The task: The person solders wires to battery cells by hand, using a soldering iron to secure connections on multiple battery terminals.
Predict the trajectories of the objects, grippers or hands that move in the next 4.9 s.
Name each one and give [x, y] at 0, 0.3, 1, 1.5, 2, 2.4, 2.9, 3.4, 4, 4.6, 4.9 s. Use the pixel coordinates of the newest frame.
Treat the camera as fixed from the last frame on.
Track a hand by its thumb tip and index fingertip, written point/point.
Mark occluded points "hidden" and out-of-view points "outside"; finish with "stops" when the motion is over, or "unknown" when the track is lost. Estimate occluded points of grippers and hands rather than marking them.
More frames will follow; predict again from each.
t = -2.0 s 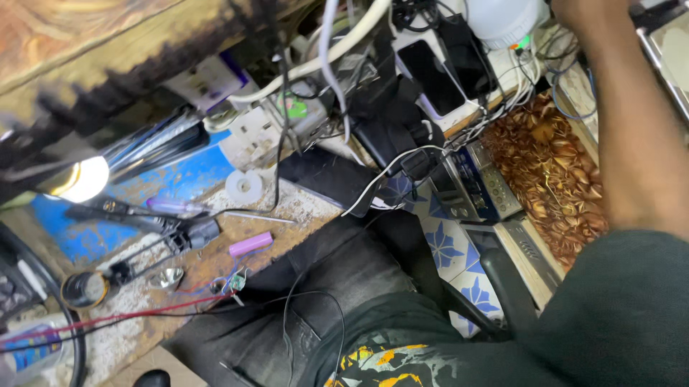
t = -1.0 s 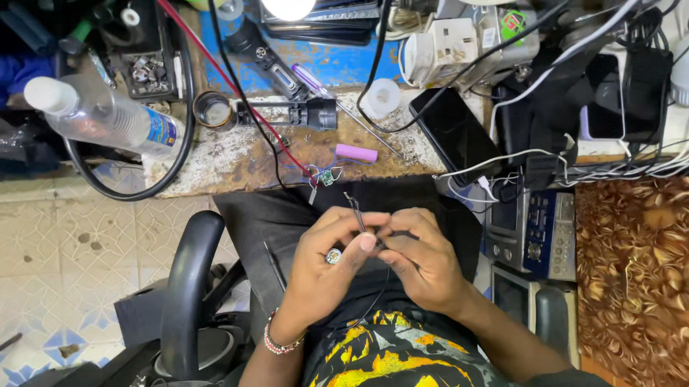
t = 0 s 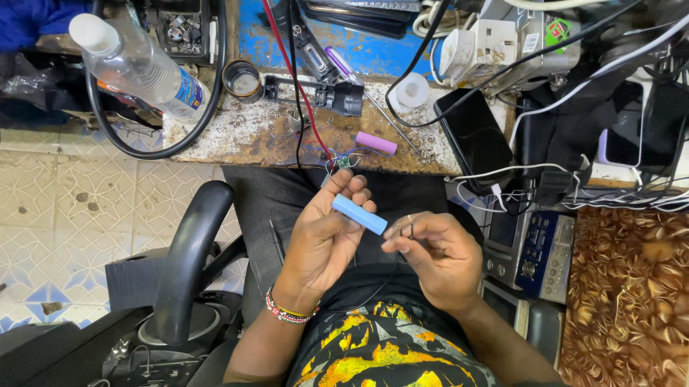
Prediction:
blue cylindrical battery cell: [360, 215] [367, 208] [331, 200] [380, 221] [378, 224] [372, 226] [355, 212] [354, 211] [350, 211] [350, 211] [361, 208]
thin black wire with bare ends: [394, 269] [394, 270] [392, 265] [396, 267] [397, 270] [395, 274] [384, 284] [390, 277] [390, 279] [389, 278] [396, 287]
left hand: [360, 237]/[351, 181] [371, 228]/[374, 179] [335, 199]/[361, 184] [370, 218]/[394, 235] [374, 222]/[390, 240] [388, 228]/[388, 243] [354, 196]/[359, 213] [345, 188]/[353, 202] [333, 185]/[342, 197] [334, 186]/[344, 196] [345, 181]/[354, 193]
right hand: [396, 248]/[406, 244] [402, 241]/[409, 236] [391, 244]/[397, 243] [407, 238]/[408, 232] [404, 239]/[404, 234] [402, 240]/[400, 234] [392, 259]/[388, 263] [394, 252]/[381, 256] [377, 245]/[381, 240] [377, 239]/[382, 235] [387, 244]/[387, 236]

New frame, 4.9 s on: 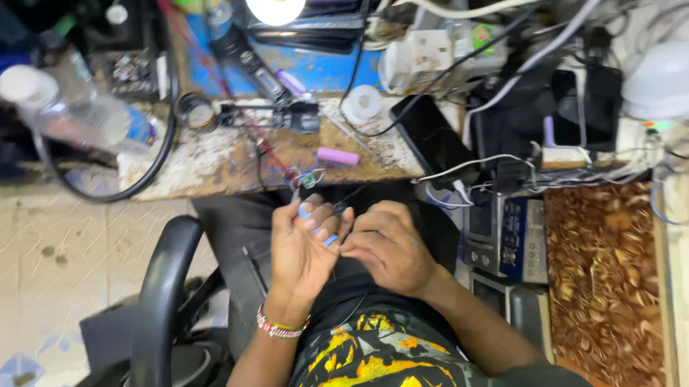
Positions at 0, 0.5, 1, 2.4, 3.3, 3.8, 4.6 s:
blue cylindrical battery cell: [318, 226] [308, 233] [311, 232] [332, 232] [309, 233] [299, 234] [313, 239]
thin black wire with bare ends: [363, 298] [382, 297] [381, 298] [360, 291] [354, 310] [354, 313] [355, 302]
left hand: [297, 203]/[308, 213] [289, 215]/[292, 225] [290, 216]/[296, 225] [320, 222]/[347, 250] [315, 225]/[325, 249] [298, 211]/[298, 234] [303, 208]/[310, 225]
right hand: [344, 258]/[344, 249] [348, 249]/[342, 244] [350, 250]/[344, 247] [357, 235]/[356, 230] [349, 263]/[336, 255] [353, 258]/[326, 256] [347, 248]/[342, 259]

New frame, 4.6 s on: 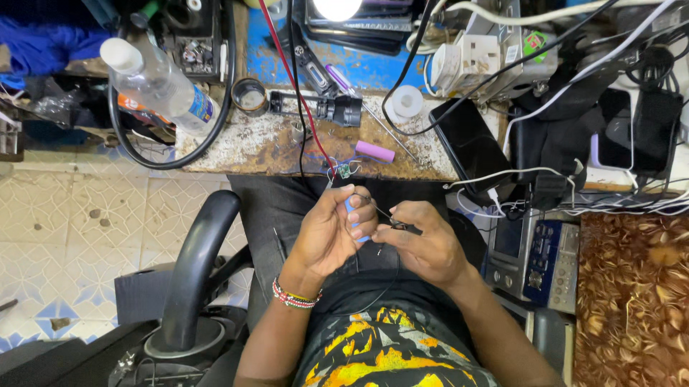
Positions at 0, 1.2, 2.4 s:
blue cylindrical battery cell: [355, 220] [345, 209] [355, 208]
thin black wire with bare ends: [388, 287] [389, 284] [409, 289]
left hand: [350, 190]/[354, 207] [325, 187]/[333, 197] [334, 191]/[337, 204]
right hand: [388, 234]/[381, 243] [373, 229]/[373, 225] [386, 224]/[391, 227]

